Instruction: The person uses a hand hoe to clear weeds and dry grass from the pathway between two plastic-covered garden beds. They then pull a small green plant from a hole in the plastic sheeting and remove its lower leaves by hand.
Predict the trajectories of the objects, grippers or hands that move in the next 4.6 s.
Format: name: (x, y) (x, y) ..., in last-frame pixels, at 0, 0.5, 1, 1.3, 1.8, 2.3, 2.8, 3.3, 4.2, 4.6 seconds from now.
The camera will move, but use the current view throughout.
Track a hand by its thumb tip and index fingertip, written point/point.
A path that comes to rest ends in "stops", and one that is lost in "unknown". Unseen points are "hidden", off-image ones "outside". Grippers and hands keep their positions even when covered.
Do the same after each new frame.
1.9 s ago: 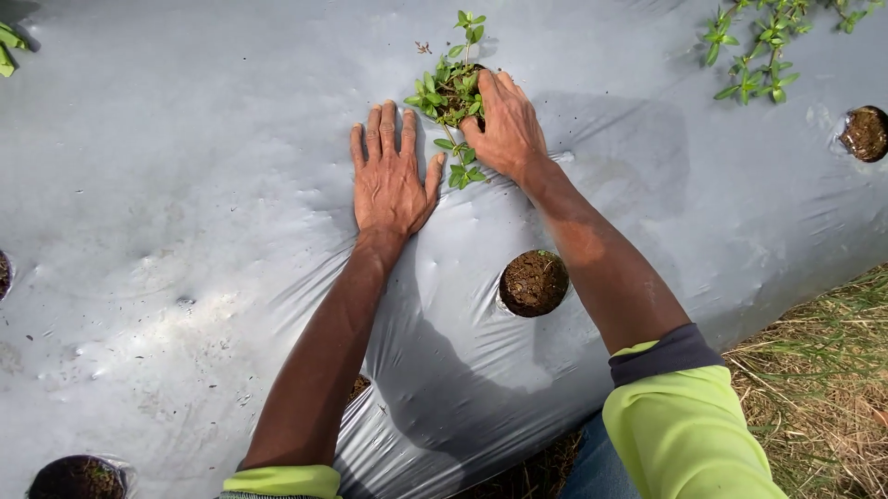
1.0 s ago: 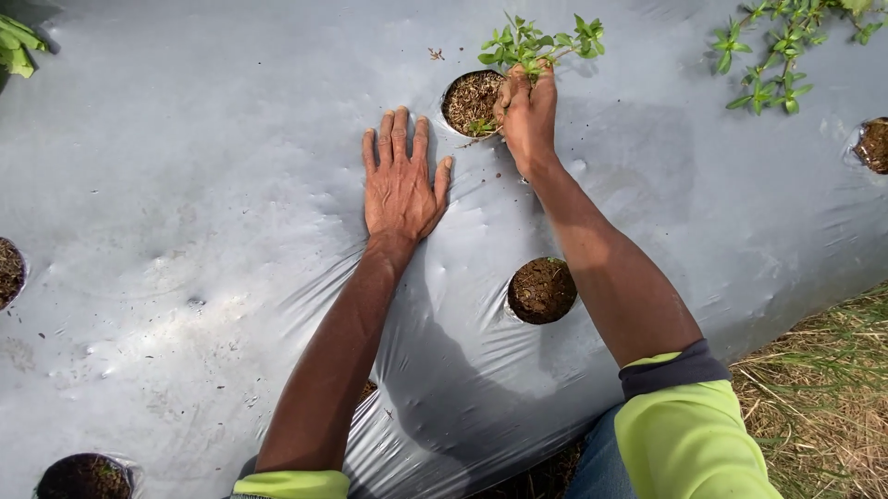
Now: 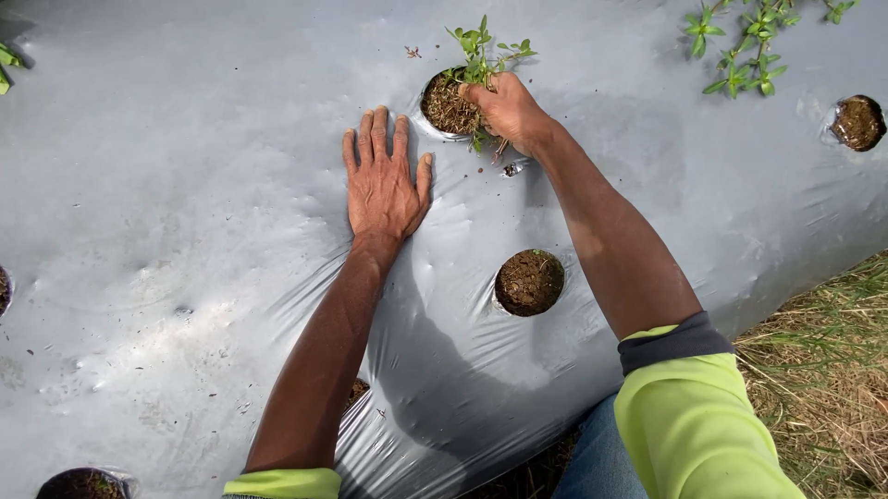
small leafy green weed: (481, 67) (538, 118) (724, 420) outside outside outside outside outside outside outside
left hand: (428, 158)/(398, 116) (426, 155)/(400, 119) (421, 133)/(432, 131) (432, 364)/(449, 335) (518, 465)/(540, 457) outside outside outside outside outside
right hand: (464, 88)/(477, 91) (513, 134)/(521, 170) (881, 395)/(870, 399) outside outside outside outside outside outside outside

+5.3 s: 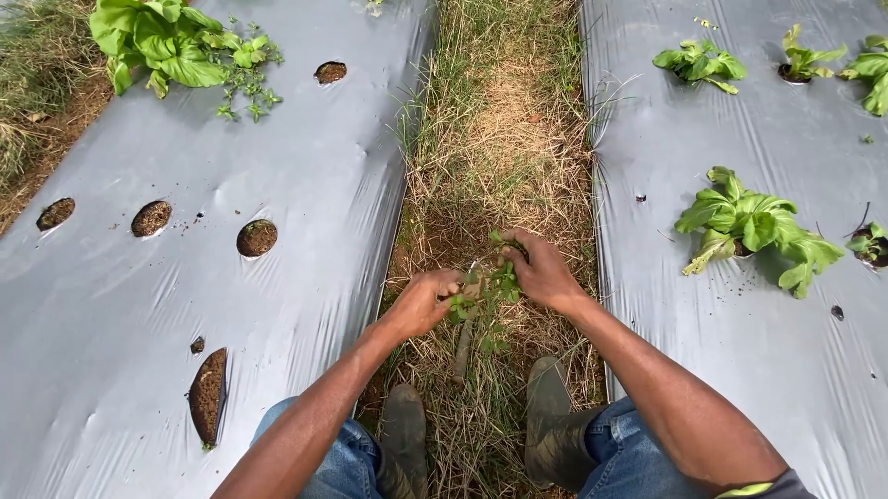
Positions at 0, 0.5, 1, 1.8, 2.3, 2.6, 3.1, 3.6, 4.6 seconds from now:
small leafy green weed: (484, 288) (479, 281) (486, 294) (471, 367) (461, 303) (462, 289) (462, 309) (467, 314) (466, 316)
left hand: (456, 300)/(468, 284) (477, 286)/(484, 296) (484, 298)/(478, 286) (467, 359)/(472, 360) (446, 301)/(448, 288) (467, 302)/(461, 289) (460, 315)/(467, 311) (458, 316)/(465, 323) (455, 289)/(467, 293)
right hand: (510, 257)/(493, 244) (494, 280)/(477, 260) (493, 283)/(481, 267) (495, 362)/(486, 369) (475, 327)/(477, 268) (493, 308)/(481, 301) (481, 319)/(461, 298) (481, 313)/(472, 310) (477, 331)/(454, 285)

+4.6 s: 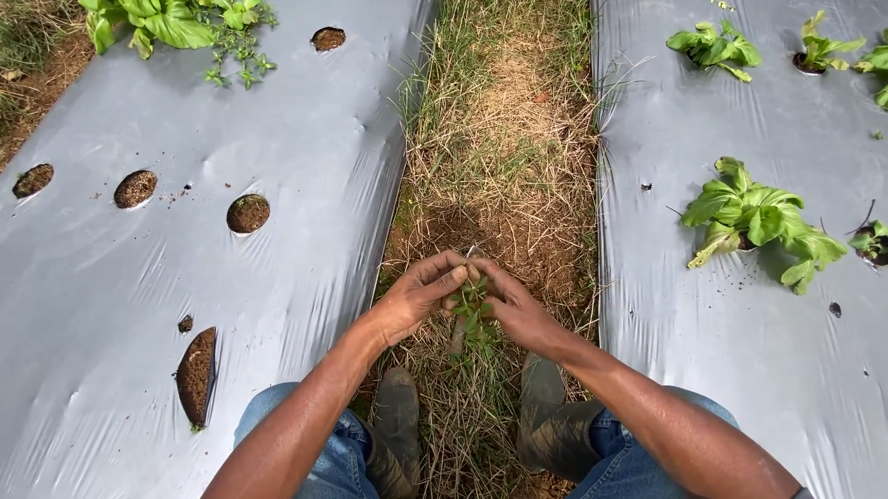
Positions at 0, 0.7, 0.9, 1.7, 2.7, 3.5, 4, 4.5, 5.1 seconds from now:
small leafy green weed: (470, 298) (474, 290) (478, 290) (485, 295) (490, 285) (558, 228) (497, 281) (478, 287) (486, 270)
left hand: (461, 269)/(472, 275) (466, 273)/(468, 273) (466, 279)/(468, 278) (474, 272)/(472, 276) (474, 279)/(467, 281) (492, 320)/(480, 320) (487, 280)/(481, 271) (472, 290)/(466, 282) (466, 278)/(460, 273)
right hand: (480, 314)/(459, 266) (479, 285)/(470, 282) (477, 287)/(470, 293) (492, 272)/(480, 279) (478, 288)/(466, 291) (557, 214)/(554, 211) (495, 286)/(485, 283) (490, 304)/(478, 277) (497, 275)/(486, 271)

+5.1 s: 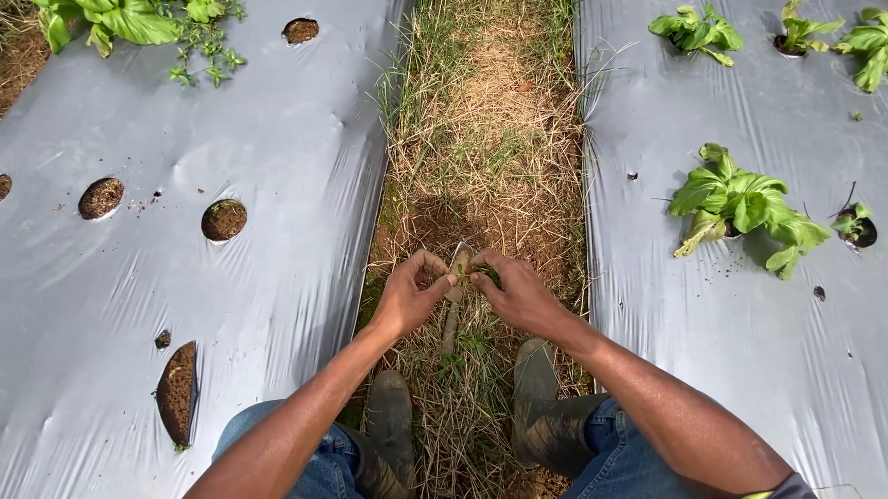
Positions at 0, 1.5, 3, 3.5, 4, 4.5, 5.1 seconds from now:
small leafy green weed: (472, 273) (464, 293) (457, 273) (456, 278) (457, 278) (460, 270) (465, 277)
right hand: (483, 279)/(471, 274) (465, 308)/(449, 265) (465, 276)/(460, 273) (469, 277)/(461, 264) (467, 283)/(459, 280) (450, 291)/(459, 256) (472, 279)/(456, 292)

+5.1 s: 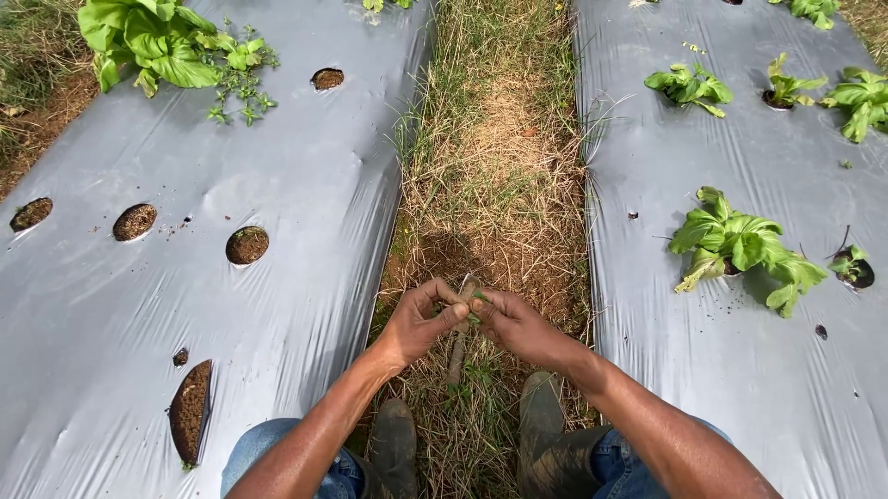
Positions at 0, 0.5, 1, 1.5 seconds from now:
right hand: (481, 307)/(465, 319) (463, 321)/(467, 305) (474, 311)/(484, 344) (472, 320)/(460, 307)

